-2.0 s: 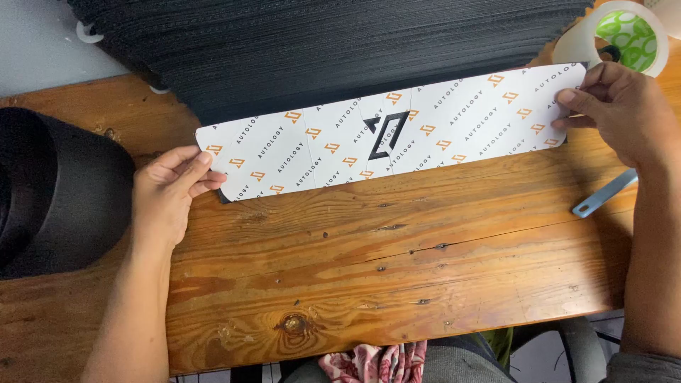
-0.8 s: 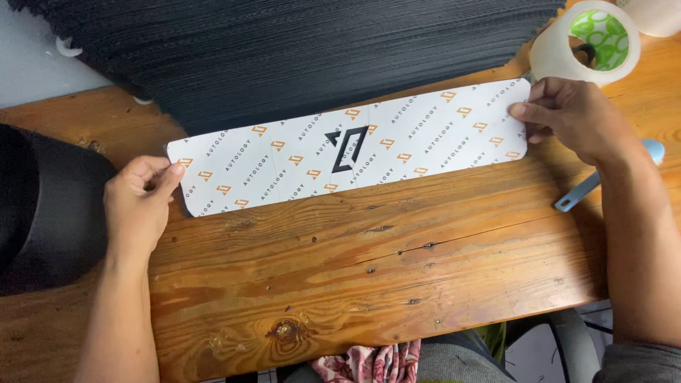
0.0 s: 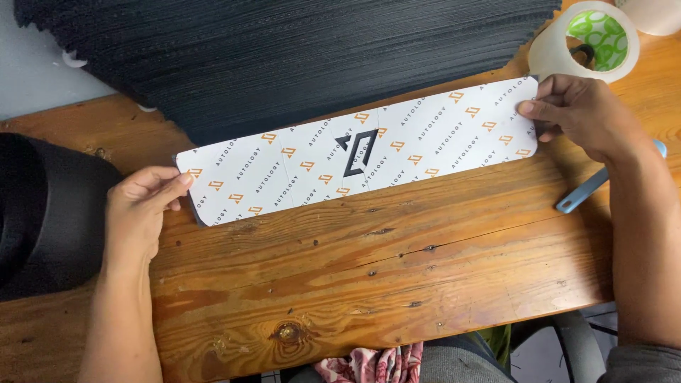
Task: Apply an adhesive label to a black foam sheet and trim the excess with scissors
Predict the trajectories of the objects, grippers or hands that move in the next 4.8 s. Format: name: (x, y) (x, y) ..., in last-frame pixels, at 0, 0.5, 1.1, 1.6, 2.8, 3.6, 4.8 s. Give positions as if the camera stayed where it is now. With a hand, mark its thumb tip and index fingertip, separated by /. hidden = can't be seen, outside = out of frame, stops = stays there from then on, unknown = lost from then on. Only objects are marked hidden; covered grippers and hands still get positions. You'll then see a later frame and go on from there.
white printed label on black foam strip: (360, 152) (366, 151) (366, 150) (363, 151) (355, 167) (353, 167) (355, 173)
left hand: (188, 178)/(183, 174) (189, 168)/(190, 167) (188, 167)/(186, 165) (186, 163)/(180, 166) (183, 183)/(178, 176) (182, 173)/(181, 175) (191, 180)/(193, 188)
right hand: (520, 109)/(534, 109) (527, 107)/(541, 107) (528, 107)/(537, 106) (524, 107)/(537, 108) (515, 120)/(524, 121) (510, 122)/(519, 122) (506, 126)/(518, 129)

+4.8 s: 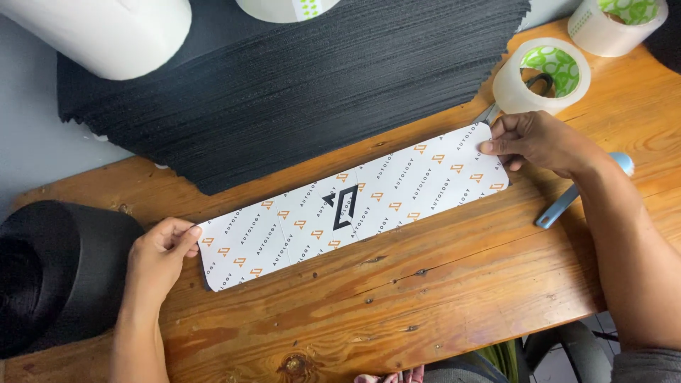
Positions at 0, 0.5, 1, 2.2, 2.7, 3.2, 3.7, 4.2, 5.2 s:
white printed label on black foam strip: (347, 207) (345, 203) (351, 192) (358, 183) (340, 215) (312, 251) (292, 283) (288, 280) (298, 268)
left hand: (196, 230)/(198, 237) (189, 226)/(193, 230) (197, 223)/(195, 224) (196, 215)/(190, 214) (191, 260)/(188, 265) (347, 203)/(334, 156) (376, 204)/(345, 216) (364, 197)/(331, 211) (368, 208)/(346, 200)
right hand: (480, 151)/(491, 152) (482, 147)/(491, 149) (489, 136)/(500, 136) (496, 128)/(510, 129) (471, 149)/(482, 148) (434, 172)/(437, 165) (397, 188)/(402, 180) (401, 203)/(411, 209) (400, 169)/(412, 188)

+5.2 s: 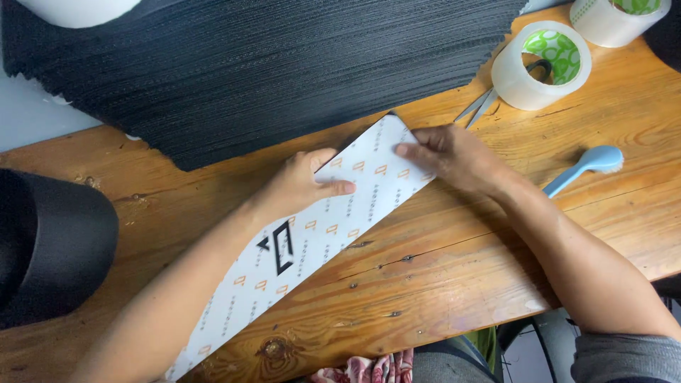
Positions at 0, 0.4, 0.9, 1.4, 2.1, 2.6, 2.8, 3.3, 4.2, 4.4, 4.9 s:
white printed label on black foam strip: (283, 247) (367, 148) (367, 137) (368, 138) (360, 137) (345, 143) (356, 148) (353, 139) stops
left hand: (358, 189)/(336, 181) (242, 204)/(248, 181) (215, 176)/(202, 185) (210, 175)/(205, 182) (197, 170)/(189, 173) (171, 171)/(165, 169) (179, 176)/(174, 175) (175, 172)/(168, 182) (177, 171)/(167, 186) (177, 169)/(173, 175) (187, 174)/(182, 183)
right hand: (393, 151)/(405, 171) (520, 73)/(513, 88) (525, 73)/(528, 91) (527, 79)/(524, 86) (522, 87)/(525, 95) (502, 109)/(498, 112) (513, 119)/(506, 116) (515, 109)/(512, 107) (515, 113)/(510, 114) (515, 113)/(511, 112) (516, 117)/(506, 107)

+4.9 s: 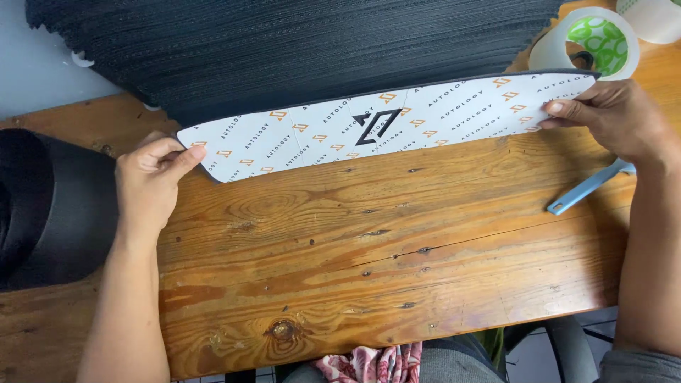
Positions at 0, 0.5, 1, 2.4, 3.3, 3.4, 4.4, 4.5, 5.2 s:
left hand: (203, 148)/(198, 158) (201, 148)/(197, 157) (195, 147)/(191, 162) (196, 149)/(202, 157) (208, 146)/(207, 159) (207, 142)/(206, 146) (203, 141)/(199, 146) (202, 140)/(198, 146) (193, 139)/(184, 152)
right hand: (550, 111)/(539, 100) (551, 106)/(543, 98) (542, 114)/(533, 111) (545, 112)/(541, 110) (555, 100)/(551, 97) (557, 98)/(555, 96) (548, 104)/(546, 103) (552, 101)/(551, 101) (551, 100)/(552, 91)

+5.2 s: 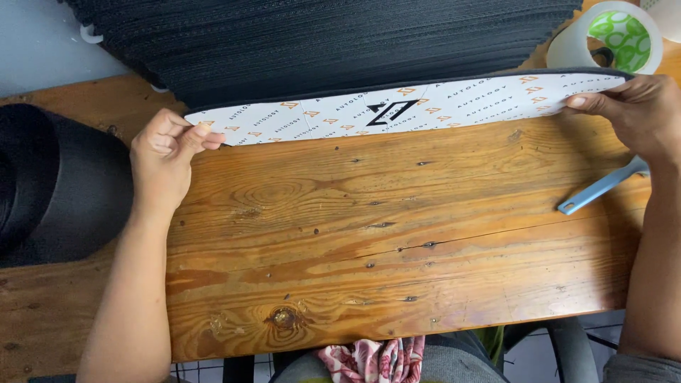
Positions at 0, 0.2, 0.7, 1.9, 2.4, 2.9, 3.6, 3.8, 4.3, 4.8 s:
white printed label on black foam strip: (394, 112) (392, 113) (390, 111) (335, 201) (338, 203) (338, 236) (296, 253) (291, 251) (290, 250) (286, 253)
left hand: (203, 123)/(194, 135) (205, 125)/(197, 137) (204, 121)/(196, 131) (170, 240)/(171, 248) (173, 245)/(175, 252) (247, 189)/(246, 151) (396, 178)/(358, 187) (383, 169)/(348, 179) (387, 168)/(357, 180) (387, 169)/(355, 178)
right hand: (571, 99)/(572, 88) (567, 100)/(568, 95) (565, 99)/(568, 100) (505, 155)/(496, 165) (503, 154)/(504, 165) (489, 167)/(533, 175) (429, 180)/(425, 178) (427, 185)/(421, 185) (429, 180)/(423, 183) (411, 153)/(412, 158)

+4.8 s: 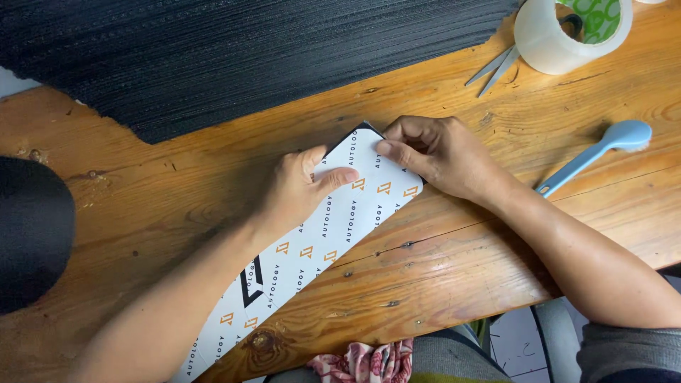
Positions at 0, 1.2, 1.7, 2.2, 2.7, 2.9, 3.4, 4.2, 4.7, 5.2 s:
white printed label on black foam strip: (254, 279) (252, 281) (251, 283) (250, 283) (252, 281) (252, 282) (252, 282) (242, 277) stops
left hand: (356, 171)/(323, 184) (349, 167)/(316, 187) (350, 166)/(316, 186) (348, 165)/(315, 187) (347, 163)/(314, 186) (344, 166)/(313, 185) (346, 167)/(314, 186) (333, 169)/(307, 186) stops
right hand: (379, 152)/(382, 157) (378, 139)/(378, 136) (371, 139)/(381, 154) (387, 164)/(399, 170) (399, 156)/(410, 170) (424, 116)/(418, 141) (404, 151)/(415, 166) (396, 189)/(411, 206) (399, 143)/(405, 149) (396, 145)/(396, 132)

